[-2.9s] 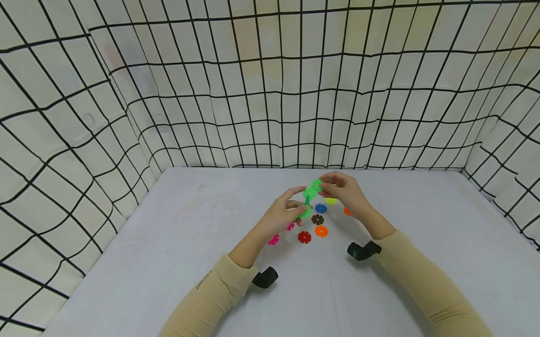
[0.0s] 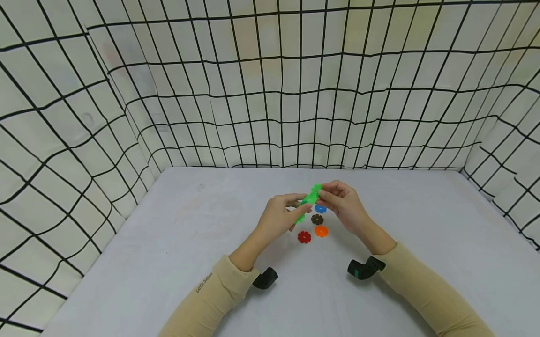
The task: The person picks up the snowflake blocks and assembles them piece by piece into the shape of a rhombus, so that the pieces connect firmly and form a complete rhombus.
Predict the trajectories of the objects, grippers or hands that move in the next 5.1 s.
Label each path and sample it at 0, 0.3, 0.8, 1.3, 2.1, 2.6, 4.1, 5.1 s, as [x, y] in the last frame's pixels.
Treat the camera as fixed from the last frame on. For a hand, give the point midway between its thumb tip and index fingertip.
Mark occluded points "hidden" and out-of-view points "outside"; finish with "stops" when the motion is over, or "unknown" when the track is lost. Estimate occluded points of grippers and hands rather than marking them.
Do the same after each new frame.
green, pink and yellow snowflake block assembly: [301, 213] [301, 213] [304, 215] [304, 215] [306, 196] [306, 196] [304, 196] [309, 201]
orange snowflake block: [347, 211] [347, 211] [347, 211] [347, 211] [347, 211] [347, 211] [349, 210] [342, 184]
left hand: [300, 201] [301, 201] [303, 204] [299, 202] [265, 184] [264, 182] [263, 186] [268, 186]
right hand: [311, 191] [310, 191] [312, 188] [319, 184] [329, 182] [328, 186] [339, 209] [335, 183]

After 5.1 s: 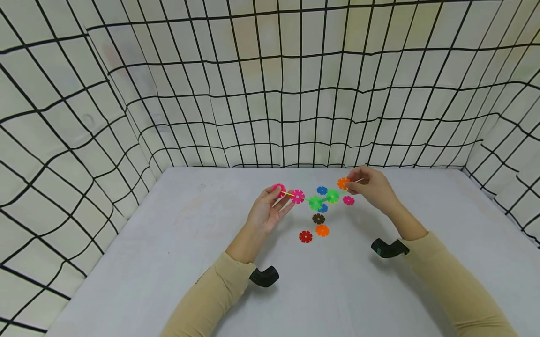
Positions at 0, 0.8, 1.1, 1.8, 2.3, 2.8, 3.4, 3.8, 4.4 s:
green, pink and yellow snowflake block assembly: [310, 200] [313, 206] [313, 207] [311, 209] [312, 209] [312, 212] [312, 214] [312, 211] [311, 208]
orange snowflake block: [343, 183] [320, 184] [313, 186] [300, 191] [299, 193] [298, 195] stops
left hand: [269, 186] [273, 188] [274, 188] [278, 190] [279, 192] stops
right hand: [336, 182] [314, 183] [307, 185] [295, 191] [294, 193] [292, 196] stops

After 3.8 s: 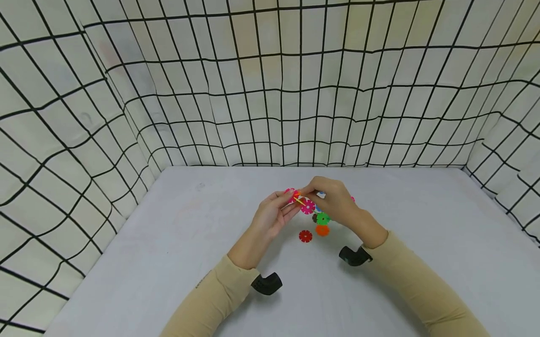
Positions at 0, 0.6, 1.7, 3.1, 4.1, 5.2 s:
green, pink and yellow snowflake block assembly: [312, 211] [311, 207] [302, 198] [306, 191] [307, 195] [309, 198]
orange snowflake block: [297, 195] [297, 199] [287, 198] [284, 198] [285, 200] [288, 204]
orange snowflake block: [322, 230] [322, 230] [322, 230] [322, 229] [323, 216] [302, 187]
right hand: [293, 196] [292, 197] [293, 196] [311, 228] [314, 213] [293, 185]

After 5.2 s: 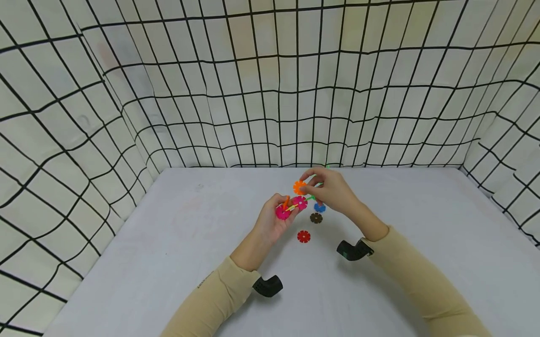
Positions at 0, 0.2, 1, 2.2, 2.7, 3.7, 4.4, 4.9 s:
orange snowflake block: [300, 187] [296, 188] [290, 191] [291, 194] [290, 195] [282, 189] stops
right hand: [291, 186] [287, 186] [282, 187] [283, 192] [282, 193] [316, 170] [337, 196] [336, 198]

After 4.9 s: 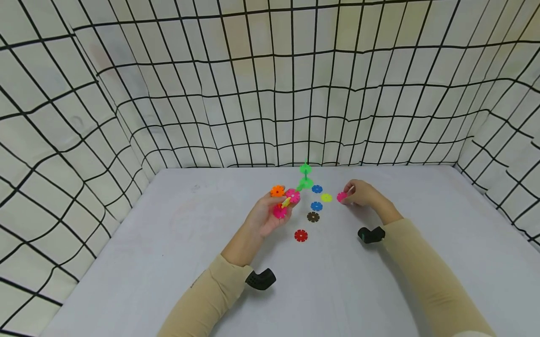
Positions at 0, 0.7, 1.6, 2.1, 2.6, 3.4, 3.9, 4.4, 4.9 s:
green, pink and yellow snowflake block assembly: [300, 189] [295, 187] [303, 194] [308, 199] [311, 207] [311, 213] [310, 216] stops
orange snowflake block: hidden hidden [281, 201] [285, 205] [289, 209] [290, 209] [288, 209] [287, 209] [283, 210]
orange snowflake block: [278, 191] [275, 189] [281, 191] [287, 194] [293, 198] [295, 200] [296, 200] [296, 201] [292, 203]
pink snowflake block: [343, 197] [341, 195] [330, 173] [306, 181] [302, 187] [302, 190] [303, 191] [302, 192] [300, 196]
left hand: [273, 191] [268, 193] [274, 192] [280, 194] [284, 198] stops
right hand: [332, 197] [332, 191] [323, 172] [302, 179] [295, 187] [294, 189] [295, 190] [294, 192] [293, 196]

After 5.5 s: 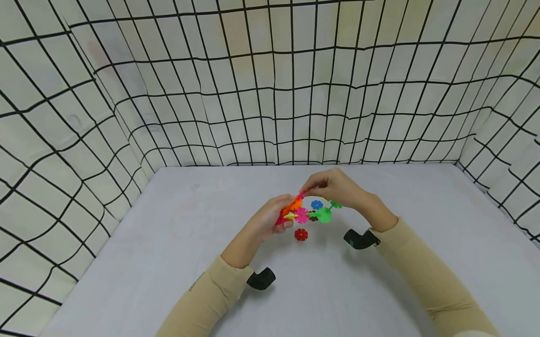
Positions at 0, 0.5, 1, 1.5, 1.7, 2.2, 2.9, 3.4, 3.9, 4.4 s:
pink snowflake block: [300, 196] [299, 191] [296, 187] [294, 185] [295, 186] [295, 187] [296, 188] [298, 189] [299, 190] [301, 194]
yellow snowflake block: [326, 197] [326, 197] [326, 197] [326, 197] [326, 197] [326, 197] [339, 183] [345, 167] [330, 168] [312, 185]
left hand: [287, 201] [285, 198] [281, 195] [279, 192] [279, 193] [281, 195] [283, 196] [284, 197] [285, 197] [285, 201]
right hand: [293, 194] [299, 179] [330, 158] [322, 186] [320, 192] [318, 196] [326, 184] [332, 166] [318, 166] [299, 182]

